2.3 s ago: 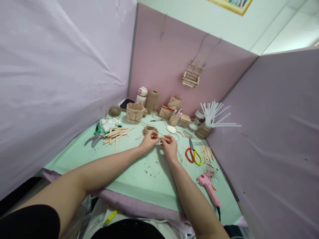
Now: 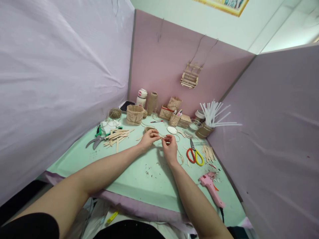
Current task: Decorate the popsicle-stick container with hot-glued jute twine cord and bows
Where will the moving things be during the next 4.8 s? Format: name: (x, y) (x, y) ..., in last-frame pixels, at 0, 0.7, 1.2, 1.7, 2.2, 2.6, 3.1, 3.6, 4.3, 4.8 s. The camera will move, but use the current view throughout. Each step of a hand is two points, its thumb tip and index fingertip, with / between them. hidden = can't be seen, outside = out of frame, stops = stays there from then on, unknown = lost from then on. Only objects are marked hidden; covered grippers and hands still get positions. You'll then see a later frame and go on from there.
left hand: (161, 137)/(158, 133) (161, 138)/(158, 134) (160, 140)/(159, 134) (160, 139)/(158, 138) (162, 141)/(160, 143) (163, 143)/(160, 145) (162, 142)/(162, 144) (162, 141)/(163, 141) stops

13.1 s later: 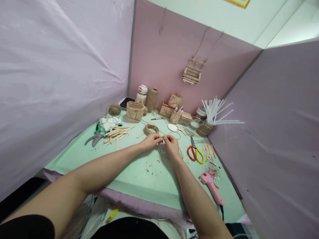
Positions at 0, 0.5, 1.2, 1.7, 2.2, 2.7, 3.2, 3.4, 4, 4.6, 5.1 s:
left hand: (163, 138)/(160, 144) (164, 141)/(162, 146) (163, 140)/(166, 136) (166, 144)/(163, 139) (166, 145)/(164, 143) (163, 139)/(164, 138) (163, 138)/(162, 141) (163, 137)/(162, 141) (165, 136)/(162, 140) (164, 138)/(162, 141) (163, 138)/(161, 139)
right hand: (164, 135)/(164, 139) (168, 134)/(167, 137) (167, 133)/(164, 139) (166, 134)/(168, 137) (167, 133)/(167, 138) (168, 135)/(169, 132) (164, 136)/(162, 138) (164, 136)/(163, 138) (165, 135)/(162, 138) (165, 136)/(165, 138) (165, 137)/(166, 135)

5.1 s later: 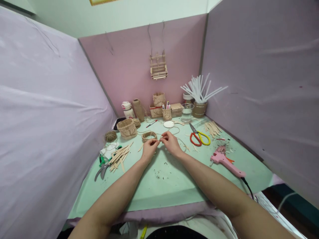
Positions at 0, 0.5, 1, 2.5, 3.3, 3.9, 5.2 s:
right hand: (161, 139)/(162, 137) (162, 139)/(162, 137) (161, 138)/(160, 140) (159, 140)/(159, 143) (160, 139)/(160, 142) (160, 139)/(160, 141) (164, 136)/(164, 138)

